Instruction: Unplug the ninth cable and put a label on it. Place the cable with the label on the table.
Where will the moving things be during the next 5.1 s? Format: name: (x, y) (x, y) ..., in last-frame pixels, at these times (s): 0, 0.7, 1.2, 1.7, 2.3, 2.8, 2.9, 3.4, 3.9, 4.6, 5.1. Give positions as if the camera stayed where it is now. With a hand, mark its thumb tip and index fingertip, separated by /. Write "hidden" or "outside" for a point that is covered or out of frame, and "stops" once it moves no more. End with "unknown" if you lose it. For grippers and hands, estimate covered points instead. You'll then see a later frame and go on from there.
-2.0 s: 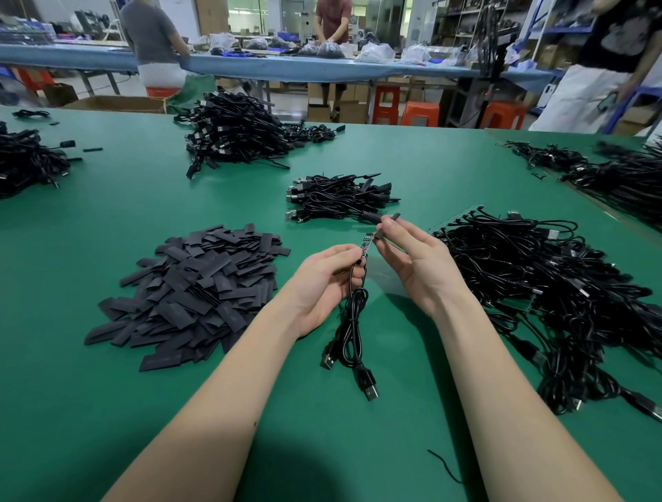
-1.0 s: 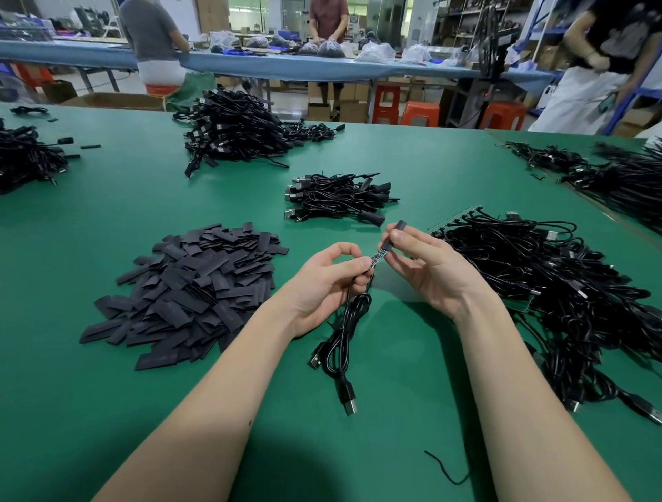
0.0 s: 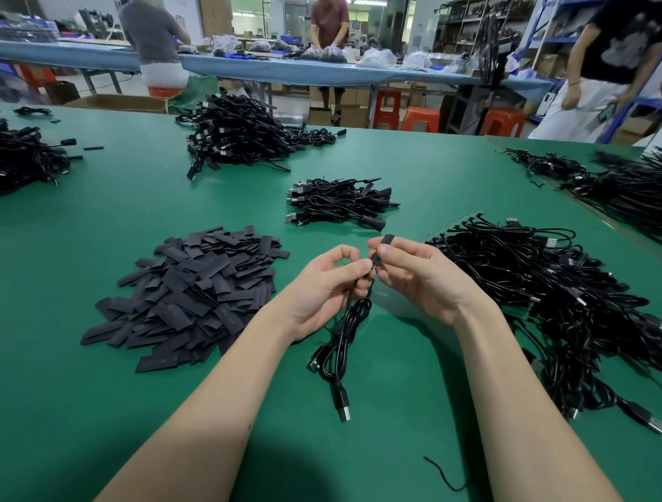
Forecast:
coiled black USB cable: (342, 337) (351, 328) (351, 326) (350, 328) (350, 325) (350, 324) (351, 323) (351, 322) (349, 316) (347, 221) (324, 221)
coiled black USB cable: (340, 329) (343, 330) (344, 329) (344, 330) (343, 328) (344, 327) (344, 326) (344, 325) (351, 316) stops
flat black label sleeve: (383, 248) (386, 245) (390, 247) (388, 249) (381, 251) (378, 248) (378, 248) (376, 246) (363, 236) (389, 203) hidden
left hand: (370, 266)/(360, 261) (374, 274)/(370, 265) (376, 274)/(372, 263) (376, 274)/(373, 265) (374, 273)/(369, 262) (372, 272)/(366, 262) (372, 273)/(368, 262) (373, 271)/(368, 262) (364, 258)/(357, 250) (337, 241)/(342, 242) (332, 243)/(335, 244)
right hand: (381, 249)/(371, 244) (382, 246)/(375, 247) (386, 250)/(379, 247) (380, 254)/(374, 252) (380, 247)/(373, 237) (379, 244)/(375, 228) (378, 243)/(374, 227) (373, 242)/(375, 228) (368, 248)/(369, 236) (357, 217)/(360, 219) (330, 222)/(327, 223)

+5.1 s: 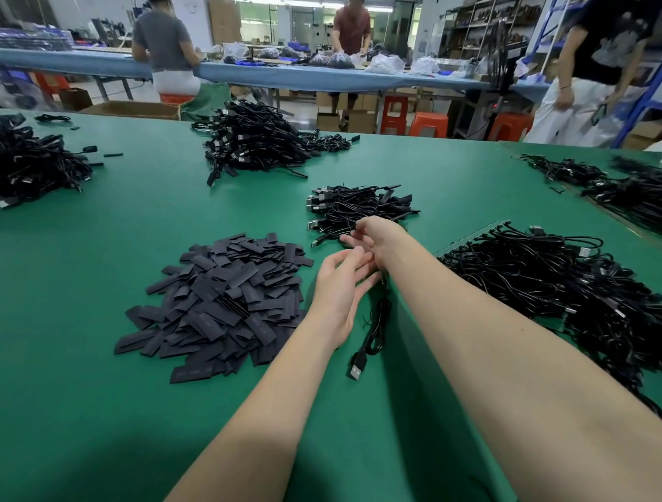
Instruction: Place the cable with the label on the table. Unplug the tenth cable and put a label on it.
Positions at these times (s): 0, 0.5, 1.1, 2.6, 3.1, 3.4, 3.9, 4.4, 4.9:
flat black label sleeve: hidden hidden hidden (288, 282) (296, 268) (310, 258) (422, 242) (424, 234) (424, 234)
right hand: (353, 229)/(350, 230) (360, 200)/(357, 204) (380, 273)/(376, 264) (290, 276)/(282, 275) (311, 256)/(291, 263) (321, 248)/(304, 252) (425, 242)/(425, 241) (418, 234)/(426, 231) (420, 233)/(417, 235)

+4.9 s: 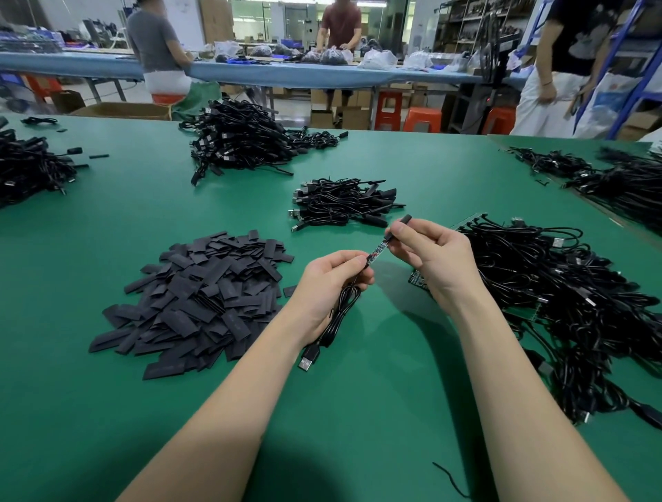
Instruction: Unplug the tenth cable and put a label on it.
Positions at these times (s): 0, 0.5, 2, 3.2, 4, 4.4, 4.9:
flat black label sleeve: (398, 228) (397, 228) (389, 245) (391, 251) (387, 252) (383, 248) (382, 245)
left hand: (363, 261)/(369, 260) (363, 262)/(370, 261) (369, 262)/(367, 262) (379, 272)/(374, 268) (376, 272)/(372, 269) (372, 267)/(367, 266) (371, 262)/(366, 262)
right hand: (394, 227)/(392, 229) (390, 232)/(391, 229) (383, 248)/(380, 248) (389, 252)/(380, 253) (385, 254)/(377, 256) (380, 248)/(372, 243) (377, 239)/(377, 223)

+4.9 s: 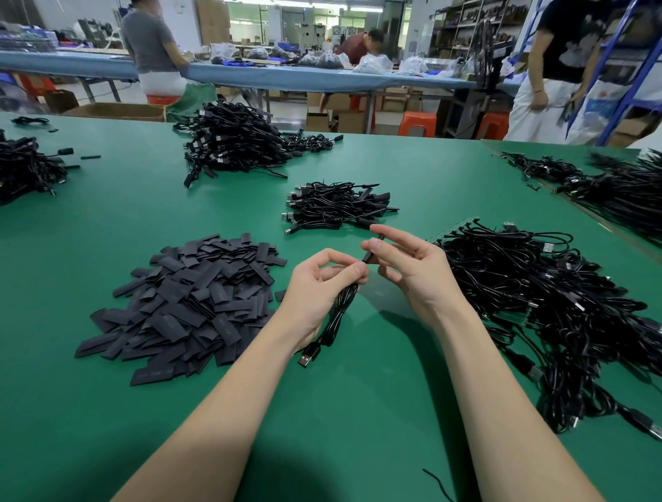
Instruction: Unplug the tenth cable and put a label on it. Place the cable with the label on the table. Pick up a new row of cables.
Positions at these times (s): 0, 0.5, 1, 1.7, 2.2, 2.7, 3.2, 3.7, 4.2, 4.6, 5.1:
coiled black USB cable: (338, 313) (338, 312) (336, 306) (376, 261) (340, 209) (335, 226) (328, 223) (335, 223) stops
flat black label sleeve: (373, 249) (368, 248) (361, 241) (391, 213) hidden hidden hidden hidden hidden hidden hidden
left hand: (363, 267)/(358, 266) (362, 267)/(356, 266) (356, 261)/(350, 260) (341, 248)/(347, 257) (354, 259)/(358, 269) (355, 260)/(361, 270) (355, 260)/(360, 270) (356, 261)/(361, 272) (377, 274)/(378, 283) (414, 245)/(399, 234) (428, 226)/(412, 236)
right hand: (369, 243)/(369, 228) (361, 246)/(363, 231) (364, 243)/(367, 231) (379, 244)/(378, 246) (349, 198)/(358, 199) (333, 225)/(338, 219) (326, 215)/(321, 216) (368, 258)/(368, 263) (387, 282)/(383, 285) (454, 264)/(449, 260) (454, 259)/(454, 257)

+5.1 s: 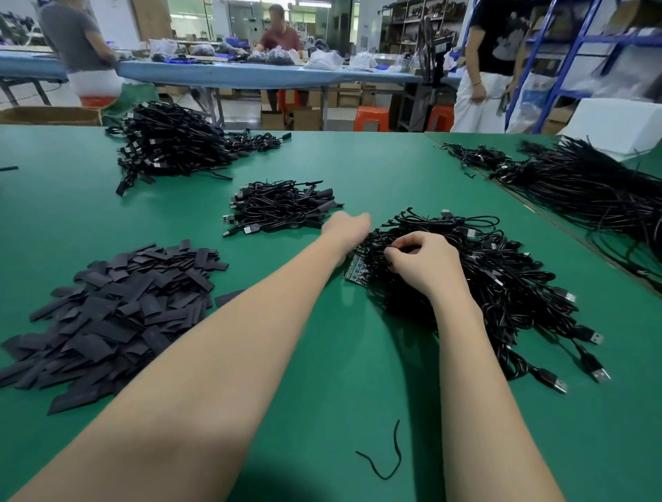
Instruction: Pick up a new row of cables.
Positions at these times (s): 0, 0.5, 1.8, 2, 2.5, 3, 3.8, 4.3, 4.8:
row of black cables on a circuit board strip: (416, 248) (403, 245) (328, 224) (306, 225) (312, 255) (333, 234) (299, 292) (293, 281) (282, 290)
left hand: (367, 219)/(355, 230) (369, 187)/(357, 205) (329, 169)/(323, 202) (311, 162)/(303, 190) (320, 146)/(303, 203) (281, 202)/(304, 236) (251, 207)/(299, 248) (275, 216)/(312, 241) (246, 218)/(252, 239)
right hand: (388, 249)/(390, 247) (391, 231)/(392, 242) (346, 241)/(368, 220) (380, 256)/(395, 233) (283, 237)/(320, 186) (343, 184)/(326, 201) (314, 235)/(298, 254) (317, 220)/(293, 230) (308, 240)/(291, 252)

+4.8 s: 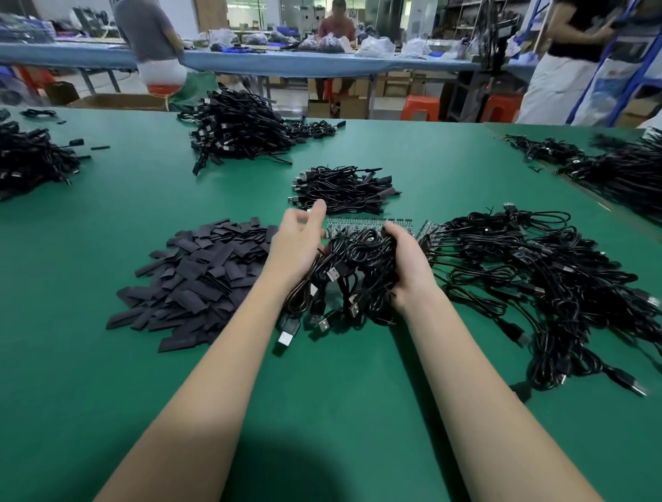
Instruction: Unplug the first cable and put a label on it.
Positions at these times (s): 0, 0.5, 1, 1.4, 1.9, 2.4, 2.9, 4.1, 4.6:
row of black cables on a circuit board strip: (352, 267) (352, 274) (354, 289) (358, 287) (369, 296) (369, 296) (353, 306) stops
coiled black USB cable: hidden hidden (405, 306) (410, 304) (410, 302) (408, 296) (388, 276) hidden hidden
left hand: (322, 198)/(321, 219) (356, 215)/(329, 220) (368, 274)/(335, 239) (364, 240)/(337, 233) (397, 180)/(383, 228) (386, 179)/(376, 232) (365, 197)/(373, 211) unknown
right hand: (375, 223)/(358, 234) (395, 195)/(368, 223) (396, 231)/(395, 238) (397, 236)/(400, 236) (399, 228)/(394, 230) (393, 229)/(394, 233) (388, 204)/(387, 205) (270, 237)/(259, 233) (267, 283)/(268, 268)

